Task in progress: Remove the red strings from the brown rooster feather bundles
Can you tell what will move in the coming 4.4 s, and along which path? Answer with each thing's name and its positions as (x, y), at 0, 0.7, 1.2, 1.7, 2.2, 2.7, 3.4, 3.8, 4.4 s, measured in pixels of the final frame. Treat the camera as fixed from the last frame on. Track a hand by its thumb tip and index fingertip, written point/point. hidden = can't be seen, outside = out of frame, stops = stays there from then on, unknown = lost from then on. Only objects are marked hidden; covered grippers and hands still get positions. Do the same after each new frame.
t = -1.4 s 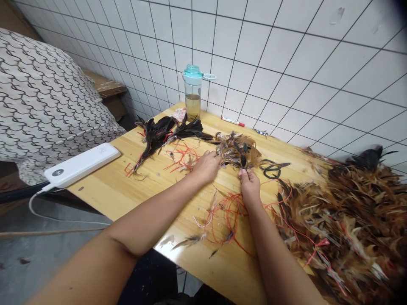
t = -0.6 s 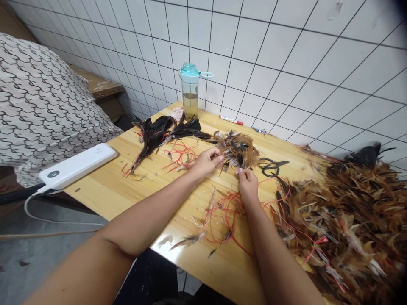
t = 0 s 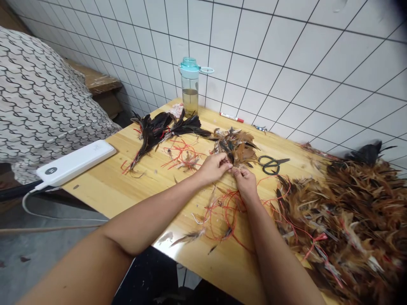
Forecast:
left hand: (231, 166)/(227, 167) (232, 166)/(236, 166) (233, 163)/(235, 165) (232, 165)/(228, 166) (222, 157)/(223, 159) (221, 166)/(220, 169) (221, 166)/(223, 168) (222, 157)/(223, 158) (231, 166)/(227, 166)
right hand: (233, 169)/(233, 176) (238, 166)/(236, 172) (235, 168)/(232, 172) (233, 167)/(231, 173) (239, 164)/(236, 170) (240, 163)/(238, 169) (239, 164)/(237, 169) (239, 164)/(235, 170) (231, 168)/(232, 175)

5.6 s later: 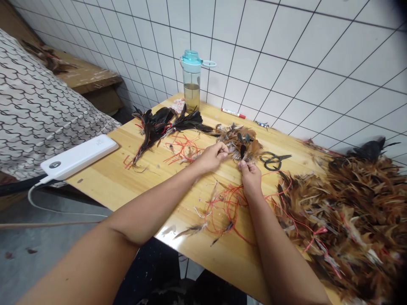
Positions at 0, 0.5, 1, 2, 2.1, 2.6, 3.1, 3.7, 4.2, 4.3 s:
small brown feather bundle: (244, 149) (242, 149) (240, 152) (237, 148) (235, 147) (232, 145) stops
left hand: (226, 154)/(227, 154) (234, 159)/(230, 157) (232, 161)/(230, 159) (237, 161)/(232, 165) (236, 157)/(230, 163) (236, 154)/(229, 159) stops
right hand: (241, 160)/(238, 165) (238, 161)/(235, 165) (233, 165)/(232, 170) (232, 166)/(230, 171) (230, 165)/(229, 170) (232, 164)/(230, 167) (230, 167)/(229, 170) (232, 164)/(232, 169) stops

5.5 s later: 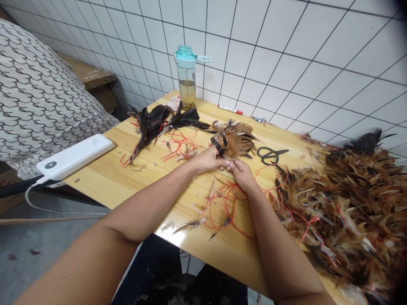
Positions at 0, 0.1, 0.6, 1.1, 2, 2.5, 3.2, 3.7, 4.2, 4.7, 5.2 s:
small brown feather bundle: (228, 147) (229, 147) (228, 144) (230, 146) (236, 144) (236, 143) (236, 142) (238, 141) (232, 145) (224, 147) (238, 144)
red string piece: hidden hidden hidden hidden (184, 139) (198, 145) (229, 157) (231, 154) (232, 161) (226, 160) (236, 159)
left hand: (235, 167)/(230, 165) (235, 166)/(230, 166) (233, 157)/(227, 160) (236, 163)/(232, 159) (188, 130)/(190, 130) (199, 133)/(201, 134) (225, 156)/(224, 157) (221, 152)/(221, 155) (232, 162)/(230, 166) (224, 160)/(223, 157) (233, 164)/(230, 169)
right hand: (227, 163)/(228, 170) (227, 164)/(228, 171) (224, 164)/(224, 166) (227, 164)/(228, 168) (234, 157)/(235, 166) unknown

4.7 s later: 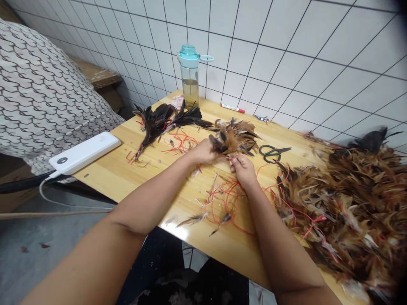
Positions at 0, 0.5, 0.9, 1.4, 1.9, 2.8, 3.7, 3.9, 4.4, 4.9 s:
small brown feather bundle: (226, 144) (240, 141) (230, 143) (230, 144) (240, 141) stops
red string piece: (228, 157) (238, 156) (230, 159) (231, 158) (237, 158) stops
left hand: (226, 157)/(225, 155) (235, 161)/(232, 166) (227, 156)/(226, 161) (227, 152)/(230, 153) (236, 159)/(234, 163) (232, 156)/(234, 154) (231, 161)/(237, 161) (231, 163)/(237, 162) (236, 156)/(236, 157) (232, 155)/(234, 156)
right hand: (230, 157)/(230, 165) (239, 155)/(236, 161) (228, 166)/(224, 168) (232, 156)/(235, 163) (234, 157)/(239, 158) (231, 161)/(231, 162) (236, 164)/(233, 167) (236, 165)/(233, 170) (234, 162)/(231, 165) (230, 159)/(233, 163)

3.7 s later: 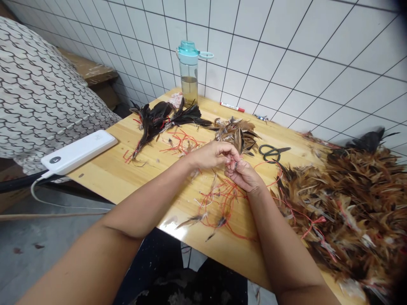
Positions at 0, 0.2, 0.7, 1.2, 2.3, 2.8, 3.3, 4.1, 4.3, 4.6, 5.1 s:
red string piece: (234, 160) (235, 160) (237, 158) (235, 158) (231, 156) (233, 158) (230, 157) (231, 157) (230, 158) (226, 158) (226, 160)
left hand: (232, 162)/(238, 162) (232, 163)/(237, 162) (237, 156)/(236, 157) (233, 155)/(235, 156) (228, 157)/(232, 156) (231, 155)/(234, 157) (228, 156)/(230, 157) (222, 156)/(226, 158) (219, 155)/(224, 158) stops
right hand: (236, 164)/(233, 168) (237, 165)/(233, 170) (235, 163)/(231, 165) (231, 159)/(233, 163) (230, 158)/(230, 155) (232, 158)/(231, 158) (229, 159)/(229, 158) (236, 157)/(236, 157) (236, 158)/(236, 158) (229, 161)/(227, 160) (228, 164)/(226, 167)

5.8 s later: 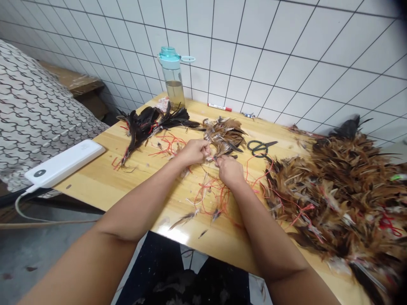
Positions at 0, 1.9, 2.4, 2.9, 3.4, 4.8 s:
small brown feather bundle: (220, 144) (299, 204) stops
red string piece: (213, 158) (305, 217) stops
left hand: (205, 155)/(208, 155) (224, 146)/(228, 147) (210, 139)/(207, 141) (211, 142)/(211, 145) (239, 118)/(232, 118) (192, 120)/(192, 115)
right hand: (218, 164)/(216, 165) (222, 160)/(221, 158) (224, 158)/(223, 160) (224, 159)/(223, 161) (223, 159)/(222, 160) (238, 151)/(237, 148)

